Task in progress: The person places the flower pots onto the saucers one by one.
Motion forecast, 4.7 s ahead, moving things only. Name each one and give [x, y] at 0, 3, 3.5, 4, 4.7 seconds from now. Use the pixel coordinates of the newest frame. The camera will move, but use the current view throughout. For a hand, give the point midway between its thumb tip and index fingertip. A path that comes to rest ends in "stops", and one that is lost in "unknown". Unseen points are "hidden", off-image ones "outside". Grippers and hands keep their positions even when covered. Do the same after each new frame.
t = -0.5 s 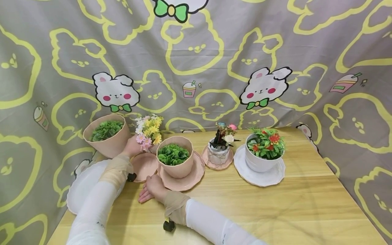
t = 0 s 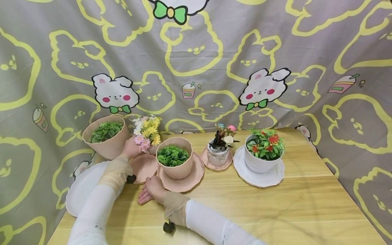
small pot of yellow, pink and white daisies: [146, 136] hidden hidden hidden [136, 159]

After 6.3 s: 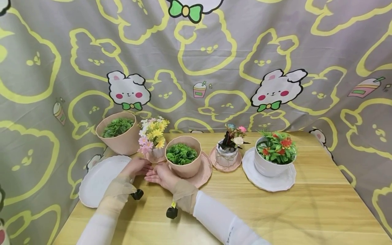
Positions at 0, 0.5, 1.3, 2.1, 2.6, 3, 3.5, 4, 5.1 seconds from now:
medium pink pot with green plant: [184, 158] [184, 158] [184, 158] [184, 158] [184, 155] [184, 150] [189, 142] [190, 137] [190, 136]
medium pink scalloped saucer: [190, 171] [190, 171] [190, 171] [190, 171] [189, 170] [189, 165] [193, 156] [194, 149] [194, 149]
left hand: [150, 165] [152, 160] [151, 170] [167, 184] [169, 183] [171, 178] [177, 169] [178, 163] [128, 164]
right hand: [151, 171] [153, 166] [150, 181] [184, 196] [187, 192] [188, 185] [192, 173] [195, 165] [188, 168]

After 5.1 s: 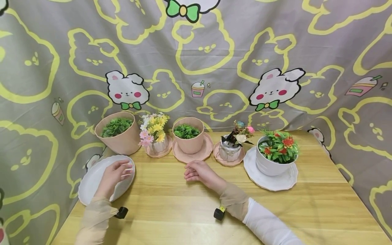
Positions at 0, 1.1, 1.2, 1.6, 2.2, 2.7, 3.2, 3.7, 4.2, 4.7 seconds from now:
large white saucer: [107, 180] [107, 180] [108, 181] [109, 180] [117, 179] [125, 180] [134, 181] [143, 182] [150, 183] [155, 183]
left hand: [127, 163] [79, 177] [78, 176] [79, 175] [86, 179] [95, 181] [105, 181] [115, 181] [122, 183] [123, 177]
right hand: [186, 168] [181, 175] [181, 175] [181, 176] [182, 175] [176, 173] [169, 172] [169, 172] [175, 174] [180, 174]

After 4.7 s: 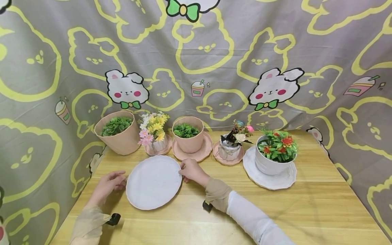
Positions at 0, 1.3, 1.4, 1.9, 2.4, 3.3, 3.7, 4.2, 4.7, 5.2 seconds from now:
large pink pot with green plant: [118, 133] [118, 133] [118, 133] [118, 133] [118, 133] [118, 134] [118, 136] [114, 137] [109, 137] [105, 140]
left hand: [123, 176] [94, 134] [94, 132] [94, 131] [95, 131] [93, 130] [90, 132] [84, 133] [78, 129] [76, 131]

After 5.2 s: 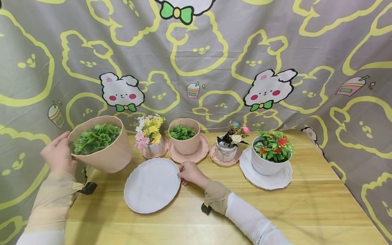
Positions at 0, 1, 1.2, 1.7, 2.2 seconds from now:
large pink pot with green plant: [100, 144] [131, 165] [136, 167] [143, 171] [145, 171]
left hand: [70, 135] [104, 151] [110, 153] [120, 156] [121, 157]

